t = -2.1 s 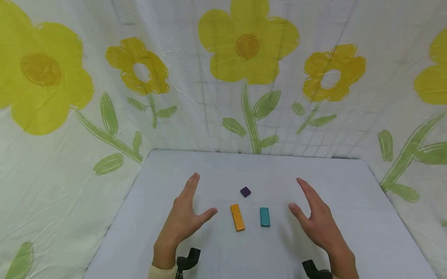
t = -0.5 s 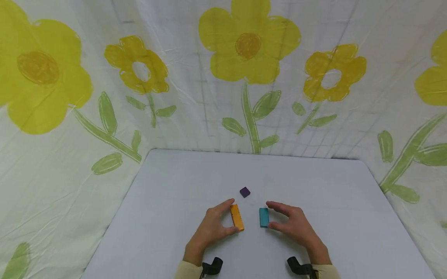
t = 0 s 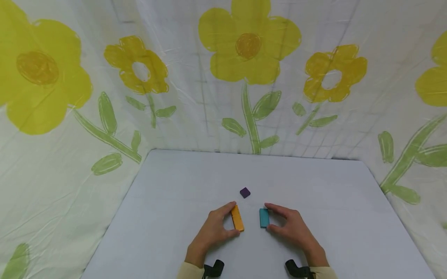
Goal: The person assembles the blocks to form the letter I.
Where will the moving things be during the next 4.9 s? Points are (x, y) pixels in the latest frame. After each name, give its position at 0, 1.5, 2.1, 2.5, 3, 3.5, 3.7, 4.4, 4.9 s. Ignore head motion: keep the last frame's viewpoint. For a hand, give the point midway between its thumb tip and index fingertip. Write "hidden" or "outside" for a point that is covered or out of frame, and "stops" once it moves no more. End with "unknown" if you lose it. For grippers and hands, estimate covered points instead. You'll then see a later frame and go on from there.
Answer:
orange rectangular block: (237, 218) (241, 210) (245, 211) stops
teal rectangular block: (264, 218) (265, 223) (255, 237) (251, 244) (249, 244) (249, 243) (248, 244) (247, 238) (246, 236)
left hand: (235, 218) (239, 210) (244, 211) (245, 213) (244, 213) (242, 209) stops
right hand: (263, 216) (263, 221) (253, 235) (249, 243) (246, 245) (247, 246) (246, 246) (245, 240) (245, 238)

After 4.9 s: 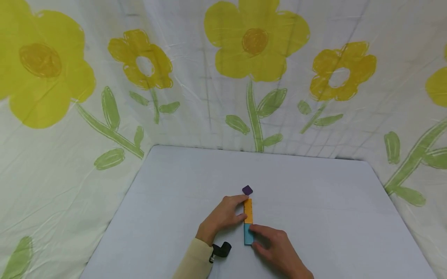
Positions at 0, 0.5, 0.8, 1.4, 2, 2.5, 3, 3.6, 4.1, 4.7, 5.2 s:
left hand: (245, 207) (245, 207) (245, 207) (242, 212) (247, 222) stops
right hand: (247, 236) (248, 236) (248, 236) (259, 222) (263, 204) (261, 194) (258, 187) (252, 186) (247, 188) (245, 189) (244, 190)

